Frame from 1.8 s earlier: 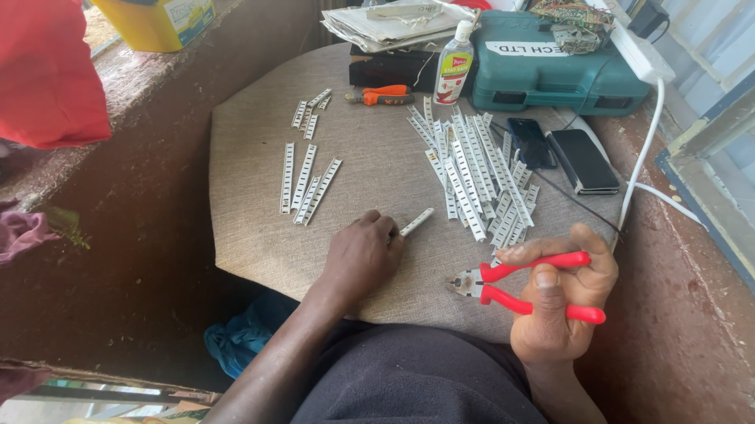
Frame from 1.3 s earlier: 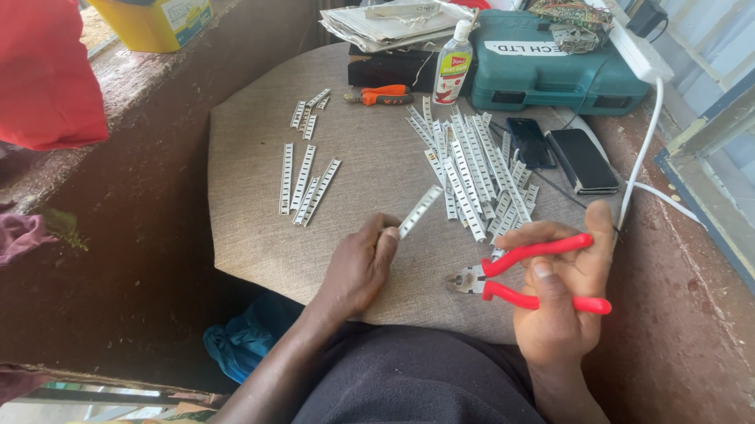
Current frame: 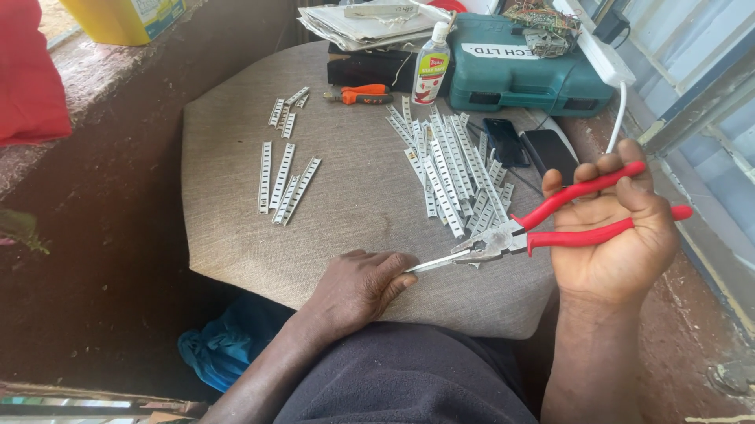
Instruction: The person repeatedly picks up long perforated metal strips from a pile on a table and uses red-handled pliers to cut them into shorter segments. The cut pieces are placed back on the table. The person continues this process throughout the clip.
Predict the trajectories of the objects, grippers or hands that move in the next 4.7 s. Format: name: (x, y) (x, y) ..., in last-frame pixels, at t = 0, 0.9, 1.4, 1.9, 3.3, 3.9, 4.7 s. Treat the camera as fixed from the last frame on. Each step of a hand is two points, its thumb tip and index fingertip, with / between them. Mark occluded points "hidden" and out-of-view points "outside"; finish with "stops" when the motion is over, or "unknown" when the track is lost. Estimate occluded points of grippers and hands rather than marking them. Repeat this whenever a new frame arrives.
red-handled pliers: (540, 230) (529, 224) (508, 220) (561, 269) (498, 291) (545, 304) (469, 287)
white perforated metal strip: (422, 266) (397, 252) (380, 262) (354, 239) (337, 236) (339, 230) (335, 252)
left hand: (411, 284)/(414, 266) (433, 259)/(405, 257) (417, 268)/(383, 276) (365, 243)/(370, 255) (320, 205)/(338, 205) (314, 202)/(331, 196) (334, 258)/(337, 236)
right hand: (627, 186)/(626, 149) (689, 161)/(676, 155) (658, 136)/(622, 107) (617, 256)/(642, 222) (543, 331)/(525, 333) (526, 368)/(525, 361) (521, 317)/(487, 289)

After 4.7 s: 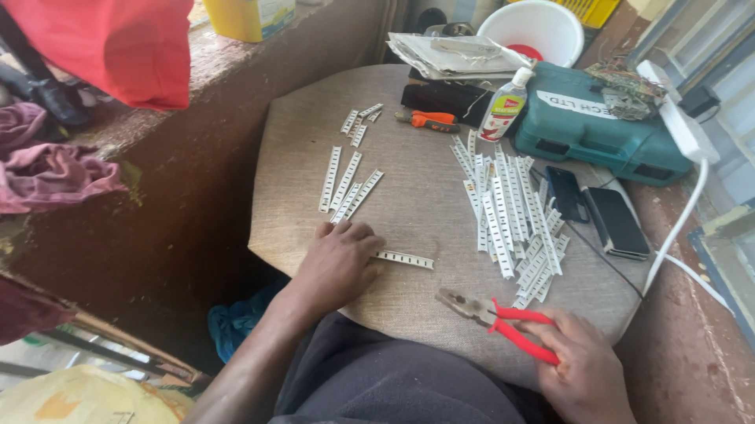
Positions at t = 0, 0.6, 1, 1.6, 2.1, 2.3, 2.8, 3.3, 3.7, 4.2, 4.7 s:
red-handled pliers: (500, 318) (505, 288) (506, 306) (499, 311) (495, 310) (496, 305) (496, 309) (484, 305) (479, 296) (481, 296) (486, 304)
white perforated metal strip: (380, 254) (395, 262) (394, 265) (387, 272) (386, 273) (387, 269) (387, 272) (373, 268) (372, 262) (371, 266) (377, 271)
left hand: (379, 260)/(385, 241) (405, 272)/(390, 274) (412, 281)/(388, 269) (411, 284)/(380, 281) (410, 283)/(377, 278) (407, 281)/(378, 279) (411, 287)/(387, 280) (428, 301)/(379, 286) (428, 284)/(378, 276) (427, 285)/(379, 276) (419, 293)/(383, 281)
right hand: (550, 359)/(519, 324) (528, 332)/(505, 296) (542, 352)/(508, 306) (544, 346)/(516, 315) (534, 350)/(513, 315) (537, 343)/(515, 306) (542, 335)/(519, 314) (480, 326)/(507, 282) (472, 318)/(499, 292) (505, 311)/(516, 266) (510, 312)/(519, 277)

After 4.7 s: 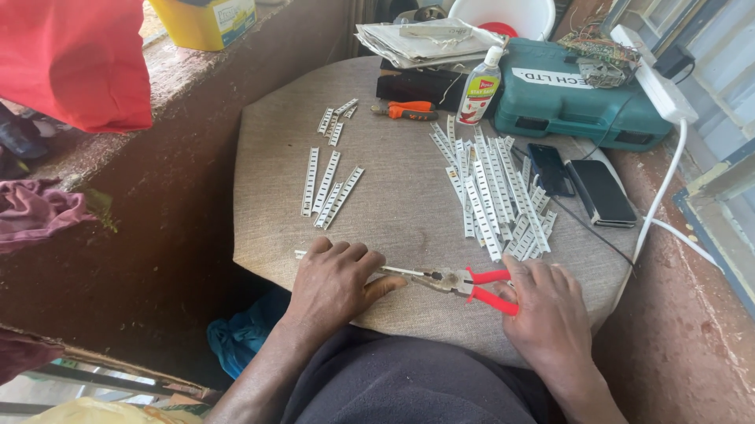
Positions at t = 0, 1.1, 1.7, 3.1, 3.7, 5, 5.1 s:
red-handled pliers: (475, 285) (451, 297) (447, 282) (447, 282) (451, 275) (446, 306) (446, 302)
white perforated metal strip: (361, 264) (338, 257) (408, 265) (433, 264) (403, 217) (366, 198) (366, 198)
left hand: (405, 281)/(369, 273) (389, 287)/(376, 263) (410, 270)/(429, 252) (401, 254)/(407, 245) (383, 240)/(380, 234) (476, 232)/(489, 225) (472, 228)/(476, 221)
right hand: (501, 291)/(506, 255) (483, 314)/(462, 275) (435, 293)/(446, 244) (459, 275)/(465, 231) (462, 293)/(481, 256) (449, 326)/(452, 296) (448, 322)/(452, 297)

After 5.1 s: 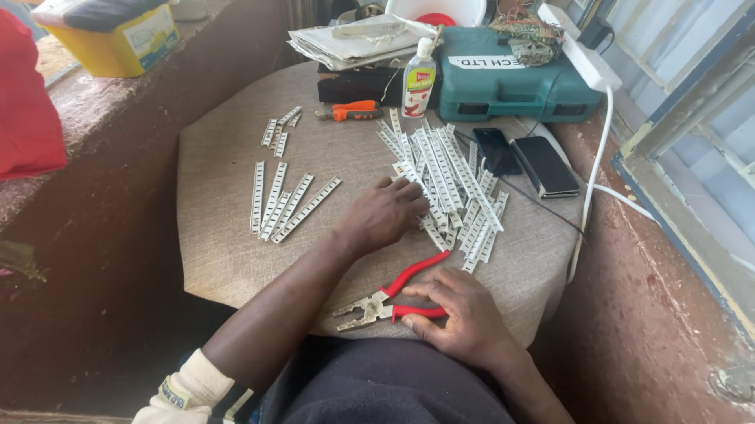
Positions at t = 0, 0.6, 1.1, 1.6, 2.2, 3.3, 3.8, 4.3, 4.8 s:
red-handled pliers: (395, 302) (387, 300) (407, 271) (377, 289) (419, 233) (448, 219) (453, 221) (424, 265) (415, 270)
white perforated metal strip: hidden (407, 224) (389, 185) (363, 179) (340, 178) (337, 192) (323, 194) (311, 198) (310, 205)
left hand: (423, 223)/(425, 215) (405, 225)/(403, 218) (389, 193)/(382, 194) (352, 179)/(368, 175) (338, 168)/(354, 179) (331, 176)/(365, 174) (313, 171)/(340, 164) (258, 165)/(297, 185) (245, 177)/(290, 195)
right hand: (404, 320)/(406, 294) (400, 320)/(413, 308) (432, 295)/(430, 283) (385, 309)/(396, 295) (430, 262)/(418, 249) (442, 232)/(427, 249) (437, 265)/(421, 259) (443, 302)/(430, 274) (431, 300)/(418, 267)

